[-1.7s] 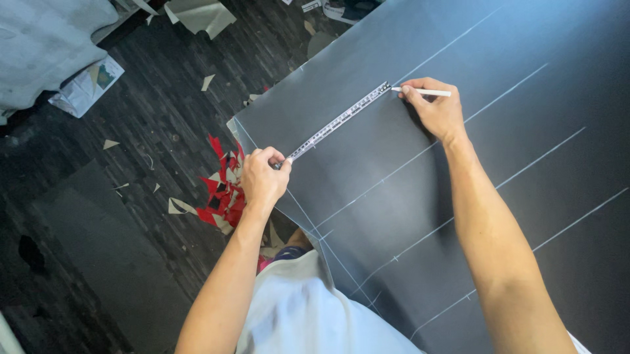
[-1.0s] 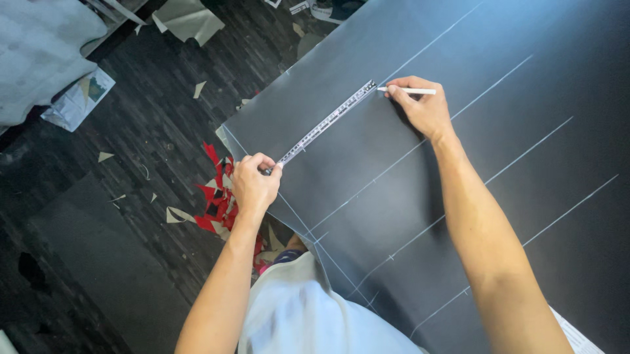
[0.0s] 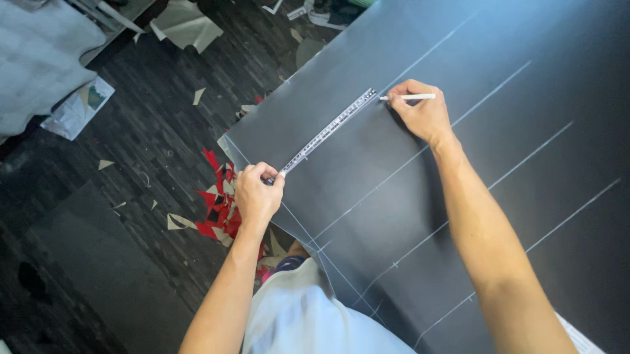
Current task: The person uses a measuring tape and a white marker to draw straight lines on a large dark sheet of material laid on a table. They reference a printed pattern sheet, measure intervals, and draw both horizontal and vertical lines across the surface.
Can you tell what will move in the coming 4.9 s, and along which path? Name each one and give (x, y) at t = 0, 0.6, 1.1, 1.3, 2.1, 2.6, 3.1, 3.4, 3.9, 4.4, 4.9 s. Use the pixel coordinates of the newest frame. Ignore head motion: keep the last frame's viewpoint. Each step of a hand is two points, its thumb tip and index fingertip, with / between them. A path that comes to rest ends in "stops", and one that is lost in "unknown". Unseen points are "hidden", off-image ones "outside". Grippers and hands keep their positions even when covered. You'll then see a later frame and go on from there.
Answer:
measuring tape: (322, 136) (322, 133) (325, 137) (319, 135) (571, 331) (574, 324) (582, 334) (491, 235) (380, 163) (377, 154) (373, 162)
white marker pen: (408, 96) (368, 128) (368, 133) (364, 129) outside outside outside outside (552, 283) (517, 259) (509, 246)
left hand: (282, 174)/(274, 175) (282, 173)/(274, 174) (285, 174)/(277, 176) (282, 172)/(274, 176) (507, 290)/(505, 286) (520, 289)/(517, 284) (524, 296)/(520, 292) (435, 254)/(425, 252) (334, 188)/(325, 188) (334, 185)/(325, 187) (331, 194)/(323, 196)
right hand: (389, 93)/(389, 93) (351, 129)/(352, 122) (355, 134)/(356, 129) (349, 128)/(349, 122) outside outside outside outside (542, 271)/(539, 258) (506, 246)/(500, 235) (495, 233)/(489, 221)

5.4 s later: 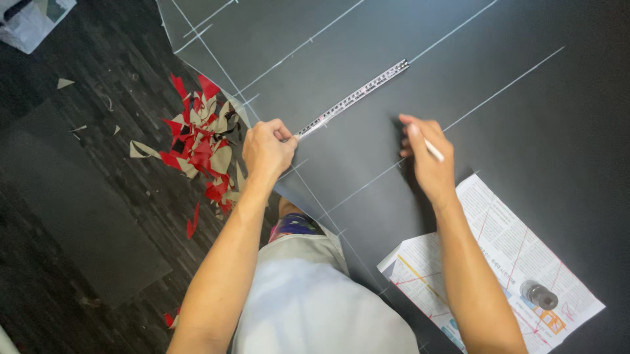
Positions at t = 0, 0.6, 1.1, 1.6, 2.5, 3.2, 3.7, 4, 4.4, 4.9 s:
measuring tape: (345, 104) (345, 102) (344, 102) (345, 102) (344, 100) (345, 97) (341, 102) (334, 46) (345, 38) (349, 31)
white marker pen: (428, 146) (395, 103) (395, 102) (390, 100) (438, 72) (438, 66) (450, 92) (485, 157) (483, 141) (416, 55)
left hand: (297, 139)/(288, 140) (296, 139)/(288, 140) (296, 138)/(288, 141) (296, 140)/(287, 142) (297, 138)/(287, 139) (295, 138)/(286, 138) (293, 132)/(284, 134) (291, 82)/(280, 83) (297, 78)/(289, 80) (300, 74)/(289, 76)
right hand: (414, 129)/(402, 120) (379, 100)/(376, 92) (379, 100)/(375, 95) (374, 99)/(372, 93) (422, 68)/(421, 62) (423, 65)/(421, 60) (434, 82)/(433, 75) (471, 144)/(470, 134) (469, 128)/(468, 120) (401, 45)/(400, 39)

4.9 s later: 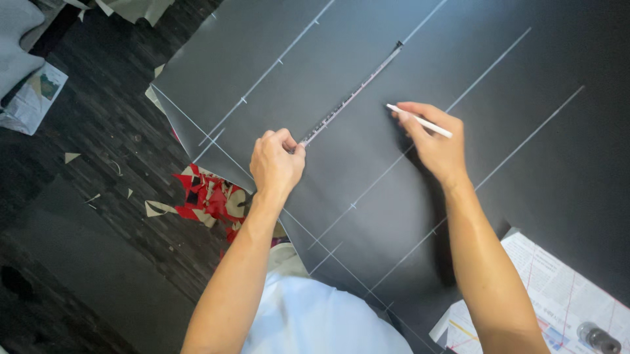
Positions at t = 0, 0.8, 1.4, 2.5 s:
white marker pen: (420, 121) (401, 99) (398, 96) (441, 63)
right hand: (403, 113)/(400, 106) (382, 98)/(382, 91) (380, 96)/(378, 89) (425, 58)/(420, 56)

